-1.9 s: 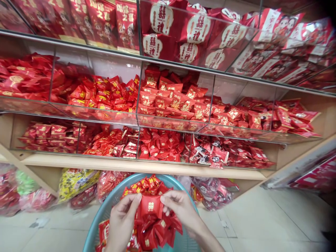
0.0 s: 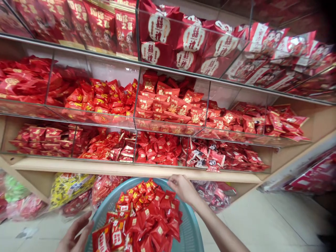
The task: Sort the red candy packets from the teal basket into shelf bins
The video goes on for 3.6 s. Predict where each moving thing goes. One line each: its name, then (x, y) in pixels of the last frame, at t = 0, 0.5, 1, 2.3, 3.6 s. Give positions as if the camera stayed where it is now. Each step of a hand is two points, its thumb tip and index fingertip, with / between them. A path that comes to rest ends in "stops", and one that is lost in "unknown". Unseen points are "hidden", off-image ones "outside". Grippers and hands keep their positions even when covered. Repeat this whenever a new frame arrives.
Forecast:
red candy packet with gold emblem: hidden hidden hidden (155, 209) (161, 250)
right hand: (169, 181)/(169, 185) (143, 143)/(144, 142) (150, 161)/(150, 165) (161, 188)/(160, 195) outside/(159, 233)

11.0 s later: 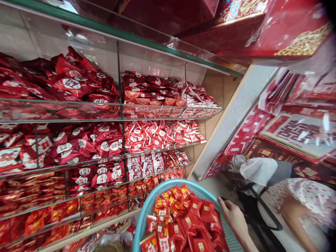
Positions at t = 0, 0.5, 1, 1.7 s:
teal plastic basket: (184, 228) (170, 231) (160, 229) (186, 221)
right hand: (218, 198)/(220, 210) (201, 194)/(203, 205) (191, 189)/(193, 200) unknown

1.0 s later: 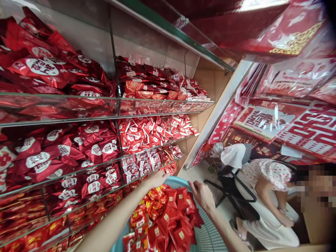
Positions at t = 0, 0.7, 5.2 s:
teal plastic basket: (165, 224) (188, 210) hidden
left hand: (170, 175)/(165, 180) (175, 168)/(169, 172) unknown

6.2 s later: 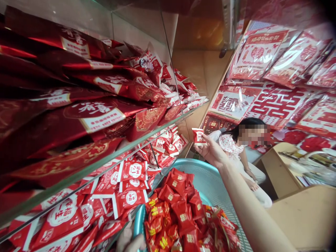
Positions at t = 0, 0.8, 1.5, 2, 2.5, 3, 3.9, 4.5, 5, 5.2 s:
teal plastic basket: hidden (197, 214) (200, 203) (219, 212) outside outside outside outside outside outside
red and white candy packet: (200, 137) (200, 187) (207, 212) stops
red and white candy packet: hidden hidden hidden hidden hidden hidden (196, 143) (214, 202) (203, 199) (202, 203)
right hand: (201, 135)/(198, 137) (203, 185)/(200, 183) (203, 159)/(202, 163) (212, 160)/(212, 166) (216, 181)/(204, 175) (213, 183)/(202, 183) (203, 138)/(198, 141) (209, 199)/(212, 204) (210, 231)/(210, 237) (213, 236)/(209, 233)

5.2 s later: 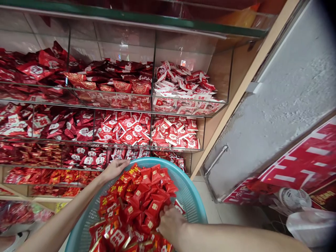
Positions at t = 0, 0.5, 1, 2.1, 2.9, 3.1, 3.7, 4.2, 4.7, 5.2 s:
teal plastic basket: (139, 213) (141, 208) (144, 202) (146, 200) (145, 205) (145, 205) (146, 200) (146, 195) stops
red and white candy packet: hidden hidden hidden (166, 156) (179, 196) stops
left hand: (132, 162)/(134, 165) (132, 162)/(135, 163) (136, 158)/(138, 159) (139, 154)/(141, 152) stops
right hand: (163, 229)/(164, 227) (178, 139)/(175, 141) (166, 120)/(168, 126) (175, 166)/(168, 159) (192, 197)/(188, 204) (186, 201)/(182, 206) (177, 159)/(177, 158) (175, 120)/(178, 131) (175, 123)/(172, 123) (179, 128)/(178, 129)

